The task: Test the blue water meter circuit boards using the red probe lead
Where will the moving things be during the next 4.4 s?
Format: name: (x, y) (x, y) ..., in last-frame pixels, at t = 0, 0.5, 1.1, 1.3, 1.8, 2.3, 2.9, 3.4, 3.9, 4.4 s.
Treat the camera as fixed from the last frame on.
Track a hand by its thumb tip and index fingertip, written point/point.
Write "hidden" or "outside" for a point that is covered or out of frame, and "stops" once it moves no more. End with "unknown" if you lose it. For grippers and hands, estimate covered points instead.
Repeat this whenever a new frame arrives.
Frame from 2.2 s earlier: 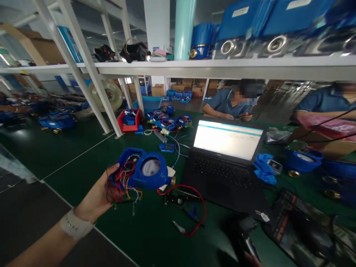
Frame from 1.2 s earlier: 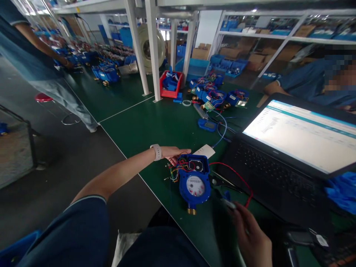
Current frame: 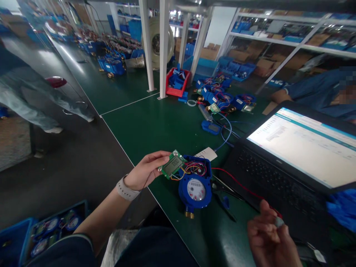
green circuit board with LCD: (172, 164) (183, 161) (189, 165) (192, 167) (215, 184) (218, 197) (226, 198) (226, 200) (226, 200) (203, 178)
red probe lead: (277, 214) (261, 165) (213, 152) (214, 152) (237, 159) (239, 165) (243, 168) (244, 169) (244, 170) (232, 162)
left hand: (170, 159)/(173, 157) (152, 148)/(189, 150) (181, 154)/(193, 156) (172, 151)/(197, 159) (194, 196)/(197, 178) (217, 206)/(210, 185) (229, 220)/(226, 218) (223, 226)/(234, 231) (220, 222)/(226, 229) (210, 181)/(214, 173)
right hand: (281, 220)/(265, 207) (233, 171)/(227, 168) (204, 161)/(199, 159) (203, 161)/(198, 159) (218, 173)/(214, 173) (219, 184)/(223, 186) (222, 181)/(227, 187) (220, 181)/(227, 186) (222, 179)/(225, 187) (214, 174)/(212, 173)

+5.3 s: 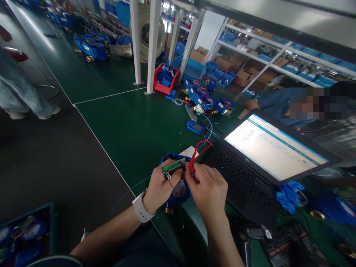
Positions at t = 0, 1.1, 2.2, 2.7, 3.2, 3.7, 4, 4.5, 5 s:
red probe lead: (194, 156) (222, 144) (218, 177) (217, 175) (214, 171) (212, 169) (213, 169) (213, 170) (217, 173)
left hand: (182, 169)/(184, 174) (175, 166)/(178, 166) (176, 163)/(174, 162) (180, 162)/(184, 169) (181, 166)/(184, 172) (179, 165)/(183, 175) (180, 165)/(184, 175) (180, 166)/(185, 173) (183, 163)/(185, 169)
right hand: (189, 165)/(189, 172) (219, 155)/(212, 150) (197, 180)/(196, 174) (197, 179)/(194, 172) (195, 179)/(193, 172) (194, 178)/(191, 173) (194, 179)/(192, 173) (193, 180)/(192, 174) (197, 181)/(195, 175)

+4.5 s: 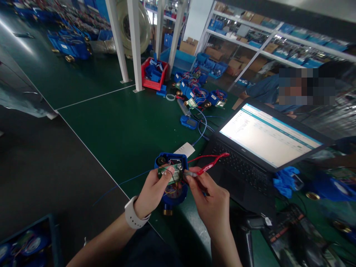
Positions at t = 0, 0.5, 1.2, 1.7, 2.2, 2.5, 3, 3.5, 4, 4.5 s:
red probe lead: (209, 167) (213, 171) (214, 173) (214, 174) (211, 173) (210, 168) (210, 170) (210, 170) (214, 177) (223, 180)
left hand: (173, 167)/(180, 173) (176, 163)/(179, 170) (172, 161)/(171, 162) (170, 163)/(170, 163) (175, 167)/(175, 176) (173, 168)/(175, 177) (174, 168)/(175, 177) (173, 169)/(175, 178) (178, 176)/(177, 175) (176, 180)/(174, 175)
right hand: (189, 179)/(187, 174) (193, 181)/(190, 175) (193, 181)/(191, 175) (191, 182)/(189, 175) (190, 180)/(186, 174) (190, 180)/(189, 173) (191, 180)/(189, 174) (191, 181)/(189, 173) (192, 183)/(193, 173) (200, 185)/(201, 174)

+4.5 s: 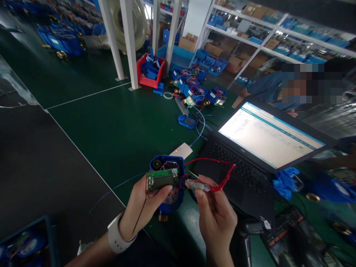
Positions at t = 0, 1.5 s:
red probe lead: (220, 186) (208, 183)
right hand: (196, 191)/(197, 180) (186, 187)/(185, 182)

